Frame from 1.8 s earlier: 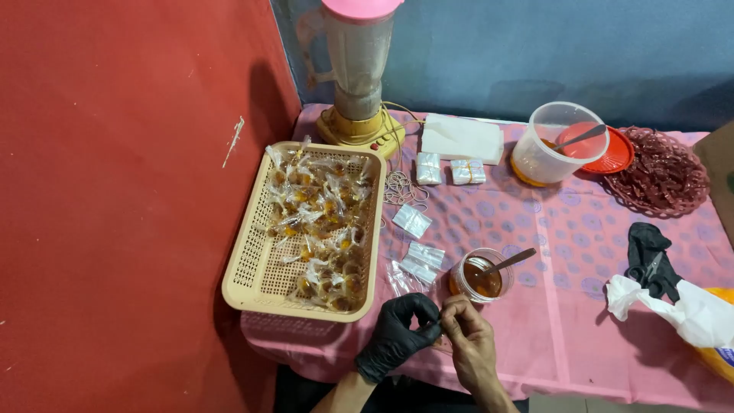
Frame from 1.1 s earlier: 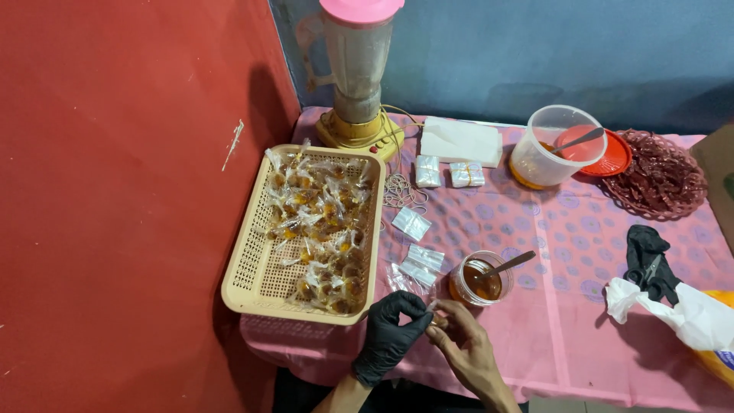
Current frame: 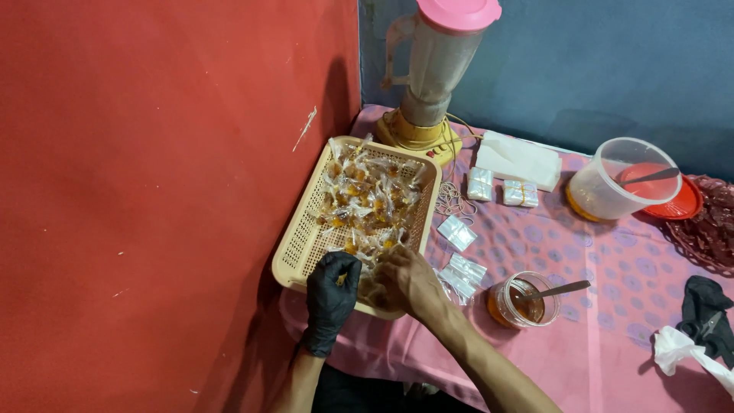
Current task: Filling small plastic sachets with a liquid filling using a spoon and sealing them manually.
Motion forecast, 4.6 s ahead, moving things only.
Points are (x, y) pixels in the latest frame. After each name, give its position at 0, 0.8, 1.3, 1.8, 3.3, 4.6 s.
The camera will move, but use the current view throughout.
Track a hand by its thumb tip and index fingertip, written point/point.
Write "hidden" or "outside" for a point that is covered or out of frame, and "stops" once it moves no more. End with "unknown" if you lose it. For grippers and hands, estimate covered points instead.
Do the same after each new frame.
small clear plastic sachet: (450, 290) (450, 290) (458, 306) (465, 320) (497, 339) (474, 332)
left hand: (359, 264)/(357, 264) (447, 295)/(445, 290) (457, 303)/(450, 281) (469, 326)/(464, 305) (483, 337)/(461, 309) (471, 326)/(461, 314)
right hand: (379, 276)/(387, 282) (457, 307)/(457, 291) (463, 322)/(467, 311) (479, 320)/(471, 320) (510, 338)/(517, 358) (475, 340)/(484, 322)

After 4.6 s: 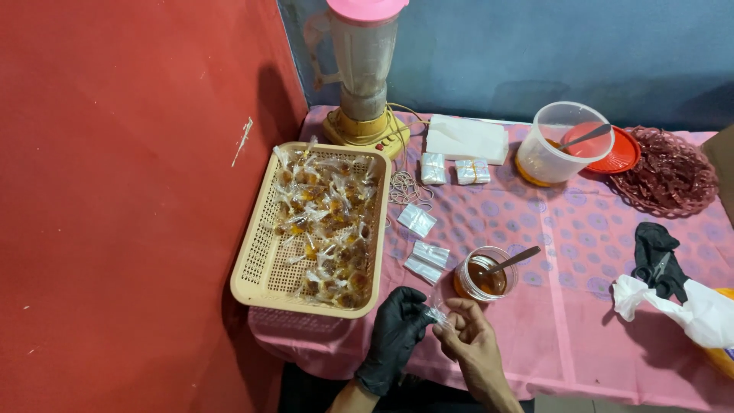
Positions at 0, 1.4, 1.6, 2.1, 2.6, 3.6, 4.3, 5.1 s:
small clear plastic sachet: (437, 315) (447, 317) (442, 315) (455, 311) (450, 322) (461, 318) (449, 312) (444, 300)
left hand: (433, 310)/(423, 300) (439, 320)/(431, 311) (428, 303)/(428, 298) (454, 321)/(453, 314) (439, 299)/(444, 302) (450, 312)/(452, 307) (440, 314)/(447, 298) (440, 308)/(449, 285)
right hand: (436, 324)/(444, 304) (453, 316)/(462, 301) (451, 325)/(460, 325) (445, 315)/(445, 298) (443, 328)/(440, 323) (457, 315)/(454, 326) (532, 274)/(533, 268) (535, 266)/(525, 269)

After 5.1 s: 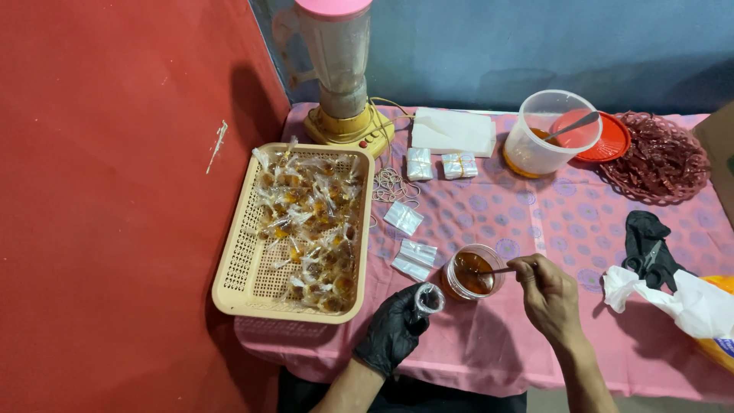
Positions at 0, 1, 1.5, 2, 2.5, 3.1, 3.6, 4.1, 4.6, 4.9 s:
small clear plastic sachet: (428, 302) (436, 285) (437, 279) (439, 272) (467, 272) (467, 273) (466, 274) (462, 271) (446, 269) (446, 270)
metal spoon: (498, 271) (522, 268) (533, 261) (535, 263) (565, 251) (548, 267) (546, 277) (544, 263) (500, 274) (522, 273)
left hand: (426, 310)/(434, 285) (433, 300)/(445, 274) (434, 279)/(440, 266) (438, 286)/(443, 261) (463, 266)/(466, 256) (463, 272)/(467, 258) (464, 274)/(466, 259) (461, 279)/(463, 257) (448, 286)/(450, 258) (448, 283)/(447, 256)
right hand: (518, 264)/(509, 267) (572, 254)/(558, 259) (590, 246)/(573, 253) (587, 249)/(574, 255) (636, 224)/(612, 239) (605, 257)/(583, 264) (603, 276)/(581, 278) (619, 249)/(597, 257) (530, 266)/(517, 269) (566, 259)/(549, 265)

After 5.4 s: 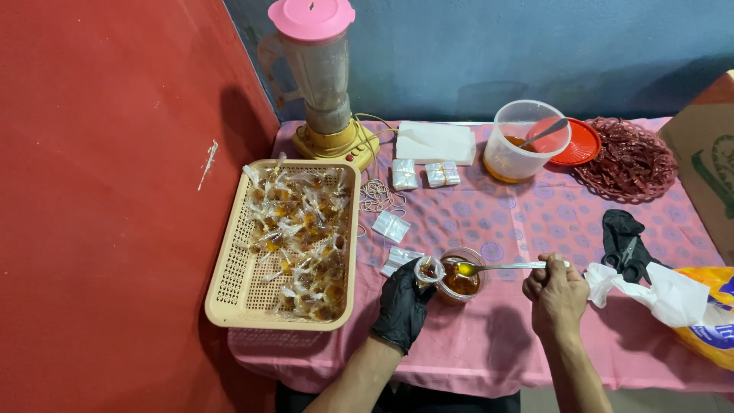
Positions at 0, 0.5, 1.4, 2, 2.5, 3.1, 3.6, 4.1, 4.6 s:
small clear plastic sachet: (428, 272) (430, 271) (451, 272) (448, 274) (447, 274) (427, 276) (414, 294) (424, 302) (436, 310)
metal spoon: (510, 266) (523, 258) (530, 243) (519, 260) (524, 254) (488, 273) stops
left hand: (431, 284)/(430, 260) (434, 286)/(432, 262) (446, 267)/(451, 255) (448, 277)/(452, 260) (452, 287)/(451, 261) (434, 289)/(433, 263) (414, 288)/(415, 285) (411, 306)/(408, 287) (432, 320)/(424, 300)
right hand: (555, 252)/(542, 259) (572, 241)/(558, 250) (592, 218)/(572, 230) (573, 250)/(554, 257) (583, 238)/(565, 248) (519, 265)/(509, 266) (425, 322)/(433, 306) (427, 314)/(431, 302) (437, 316)/(435, 311)

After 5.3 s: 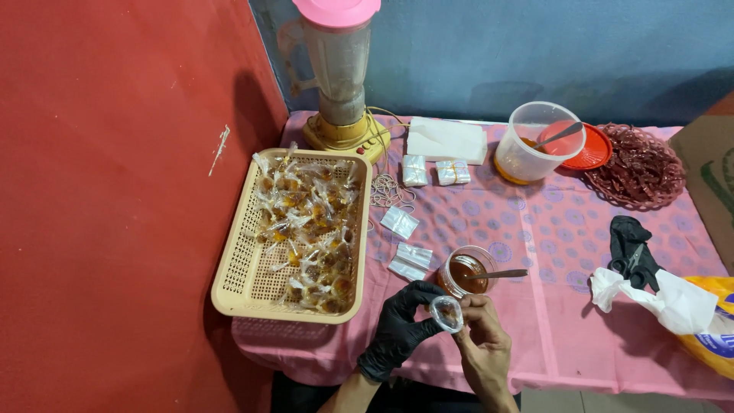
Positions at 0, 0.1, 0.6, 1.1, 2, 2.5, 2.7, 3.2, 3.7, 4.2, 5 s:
small clear plastic sachet: (446, 314) (446, 312) (447, 323) (446, 324) (444, 314) (444, 321) (442, 324) (429, 307) (431, 314) (438, 316) (432, 313)
left hand: (451, 320)/(445, 302) (450, 316)/(444, 305) (448, 320)/(449, 311) (446, 323)/(447, 313) (447, 314)/(450, 310) (446, 319)/(445, 315) (447, 323)/(445, 318) (435, 312)/(433, 308) (440, 320)/(435, 301) (432, 313)/(446, 309) (439, 322)/(431, 283)
right hand: (452, 320)/(450, 317) (452, 319)/(452, 318) (460, 315)/(455, 321) (462, 317)/(468, 304) (457, 315)/(463, 298) (468, 319)/(460, 298) (450, 335)/(435, 314) (463, 307)/(458, 282) (449, 312)/(447, 304) (432, 328)/(424, 300) (447, 306)/(445, 294)

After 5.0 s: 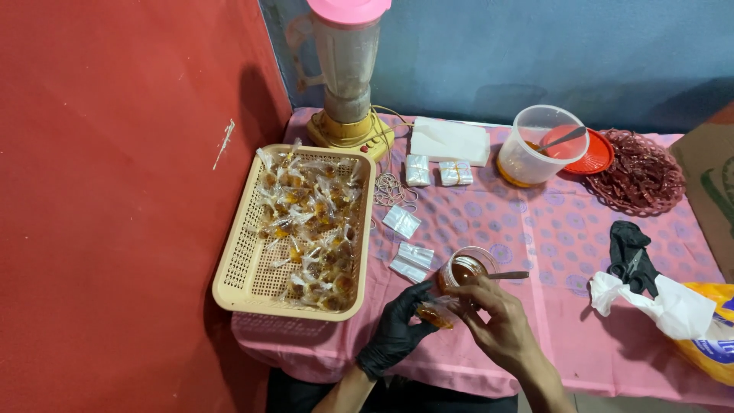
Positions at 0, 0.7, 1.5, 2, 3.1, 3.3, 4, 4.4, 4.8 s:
small clear plastic sachet: (436, 313) (443, 313) (452, 321) (455, 302) (442, 286) (446, 284) (449, 289) (442, 319) (451, 328)
left hand: (442, 323)/(435, 284) (438, 317)/(454, 298) (451, 318)/(459, 326) (441, 294)/(459, 292) (447, 272)/(456, 289) (450, 275)/(462, 285) (450, 274)/(461, 286) (453, 297)/(458, 312) (436, 326)/(446, 338)
right hand: (451, 306)/(449, 295) (449, 314)/(439, 314) (467, 293)/(454, 308) (477, 283)/(464, 283) (459, 284)/(450, 275) (439, 297)/(459, 285) (460, 282)/(447, 288) (486, 308)/(449, 287) (461, 333)/(457, 331)

